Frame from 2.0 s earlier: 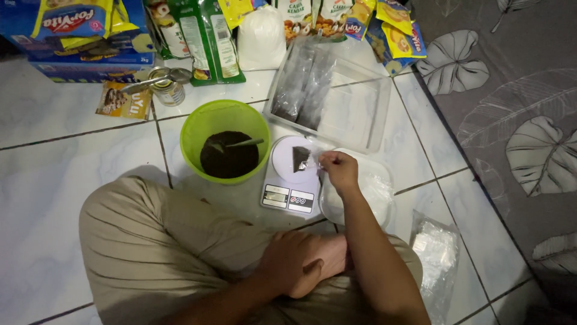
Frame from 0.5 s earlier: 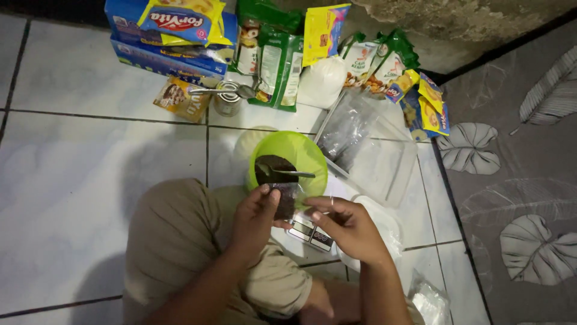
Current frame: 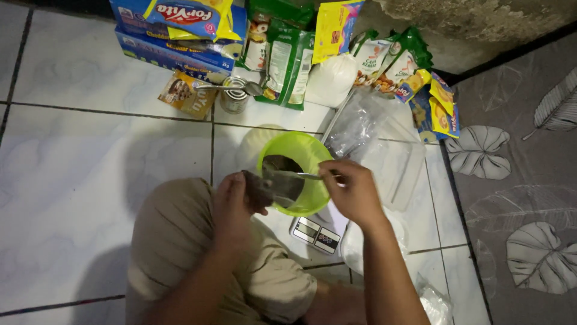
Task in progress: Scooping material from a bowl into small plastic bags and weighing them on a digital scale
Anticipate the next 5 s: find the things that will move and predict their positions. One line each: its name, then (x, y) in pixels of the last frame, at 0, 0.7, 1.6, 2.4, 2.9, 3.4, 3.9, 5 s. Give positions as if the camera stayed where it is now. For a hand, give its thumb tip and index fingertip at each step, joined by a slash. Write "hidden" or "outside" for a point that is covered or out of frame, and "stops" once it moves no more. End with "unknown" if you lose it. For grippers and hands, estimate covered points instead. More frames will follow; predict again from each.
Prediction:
small clear plastic bag: (269, 189) (256, 180) (265, 183) (259, 206) (327, 255) (339, 199) stops
metal scooping spoon: (298, 175) (282, 171) (304, 178) (288, 177) stops
left hand: (241, 175)/(250, 182) (229, 168)/(237, 171) (232, 169)/(242, 167) (264, 217)/(253, 196) (302, 240)/(308, 236) (339, 315)/(346, 297) stops
right hand: (322, 172)/(318, 167) (291, 177)/(289, 174) (320, 190)/(318, 187) (332, 204)/(321, 195) (359, 266)/(351, 258) (359, 201)/(353, 193) (367, 198)/(362, 197) (367, 201)/(364, 202)

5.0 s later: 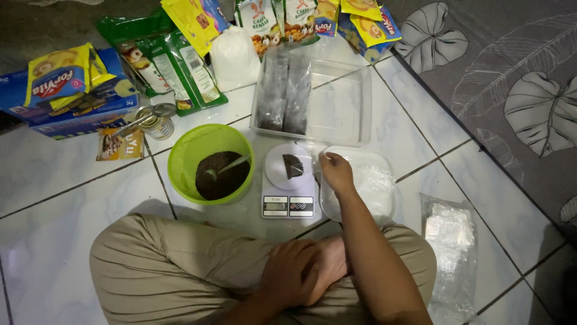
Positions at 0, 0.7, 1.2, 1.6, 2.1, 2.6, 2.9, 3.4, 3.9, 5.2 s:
small clear plastic bag: (296, 164) (297, 183) (260, 195) (241, 184) (246, 182) stops
left hand: (316, 270)/(320, 250) (286, 221)/(277, 203) (255, 204)/(260, 196) (245, 199)/(263, 202) (255, 199)/(271, 202) stops
right hand: (321, 153)/(326, 154) (318, 179)/(307, 177) (242, 179)/(243, 136) (230, 158)/(227, 159) (236, 157)/(232, 158) (238, 155)/(236, 155) (235, 155)/(234, 156) (236, 156)/(231, 158) (238, 154)/(232, 157) (232, 156)/(229, 159)

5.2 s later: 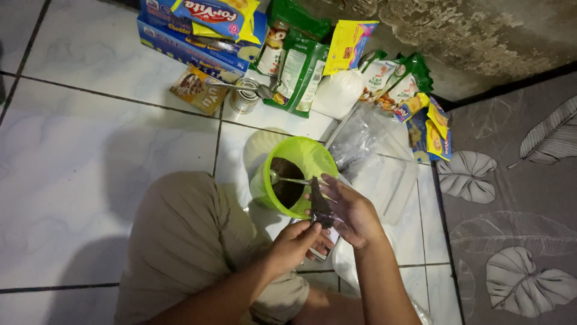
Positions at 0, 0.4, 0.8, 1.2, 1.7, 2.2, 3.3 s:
small clear plastic bag: (323, 206) (323, 205) (327, 210) (335, 234) (353, 217) (334, 204) (334, 204)
left hand: (319, 224)/(330, 235) (319, 226)/(326, 234) (314, 224)/(320, 218) (324, 237)/(332, 228) (334, 311)/(331, 298) (330, 301)/(327, 296) (329, 302)/(327, 294)
right hand: (337, 183)/(321, 178) (338, 183)/(322, 178) (356, 214)/(345, 193) (360, 242)/(362, 229) (369, 213)/(368, 214) (367, 209)/(361, 207) (373, 217)/(366, 215)

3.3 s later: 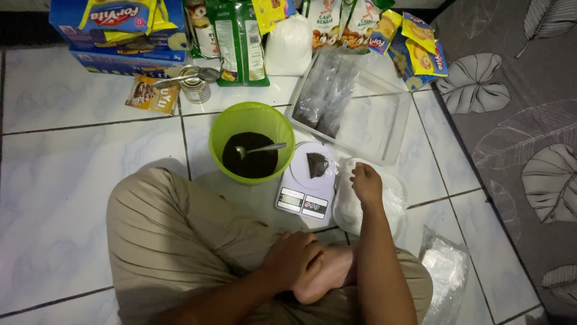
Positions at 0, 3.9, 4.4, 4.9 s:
left hand: (322, 260)/(319, 253) (317, 261)/(315, 257) (317, 259)/(314, 252) (312, 224)/(311, 205)
right hand: (360, 165)/(356, 165) (370, 173)/(377, 174) (370, 194)/(369, 200) (342, 224)/(337, 222)

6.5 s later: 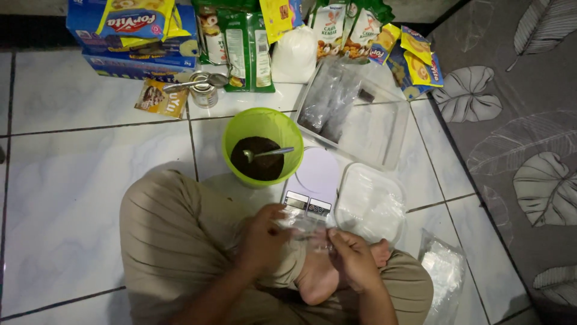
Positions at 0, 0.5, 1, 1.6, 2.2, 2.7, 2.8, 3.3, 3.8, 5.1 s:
small clear plastic bag: (308, 233) (306, 232) (282, 207) (219, 168) (224, 165) (224, 165) (224, 162) (239, 148) (248, 143) (242, 148)
metal scooping spoon: (268, 153) (268, 153) (268, 153) (256, 155) (258, 156) (259, 157) (260, 155) (285, 142) (292, 148) (263, 150)
left hand: (292, 233)/(287, 212) (300, 230)/(306, 229) (284, 212)/(284, 207) (217, 179)/(217, 175) (220, 174)/(218, 167) (217, 172)/(218, 165) (215, 170)/(218, 161) (225, 155)/(229, 149) (234, 142)/(243, 138) (229, 154)/(229, 145)
right hand: (330, 232)/(317, 234) (314, 234)/(301, 235) (355, 209)/(337, 194) (270, 161)/(265, 157) (272, 167)/(276, 162) (275, 153)/(270, 162) (276, 151)/(272, 161) (302, 143)/(297, 148) (305, 145)/(302, 149) (278, 149)/(277, 149)

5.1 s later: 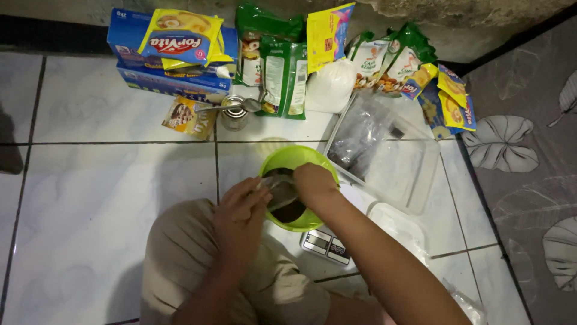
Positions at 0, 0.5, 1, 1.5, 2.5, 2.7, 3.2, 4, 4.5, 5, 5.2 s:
small clear plastic bag: (279, 191) (275, 190) (280, 190) (287, 195) (277, 194) (279, 199) (331, 245) (350, 269) (342, 211) (337, 208) (337, 208)
metal scooping spoon: (290, 183) (289, 185) (299, 186) (341, 185) (322, 170) (316, 175) (301, 186) stops
left hand: (264, 197)/(265, 187) (263, 191)/(262, 184) (265, 194)/(265, 187) (275, 196)/(277, 188) (263, 192)/(262, 186) (263, 201)/(265, 195) (338, 257)/(342, 229) (335, 265)/(337, 254) (353, 314)/(355, 299) (351, 311)/(352, 302) (350, 314)/(350, 302)
right hand: (307, 184)/(304, 183) (291, 191)/(293, 192) (308, 186)/(305, 187) (357, 187)/(352, 187) (341, 176)/(340, 178) (313, 186)/(303, 180) (355, 239)/(343, 216) (386, 267)/(372, 258) (363, 209)/(356, 202) (375, 200)/(373, 193) (388, 212)/(387, 203)

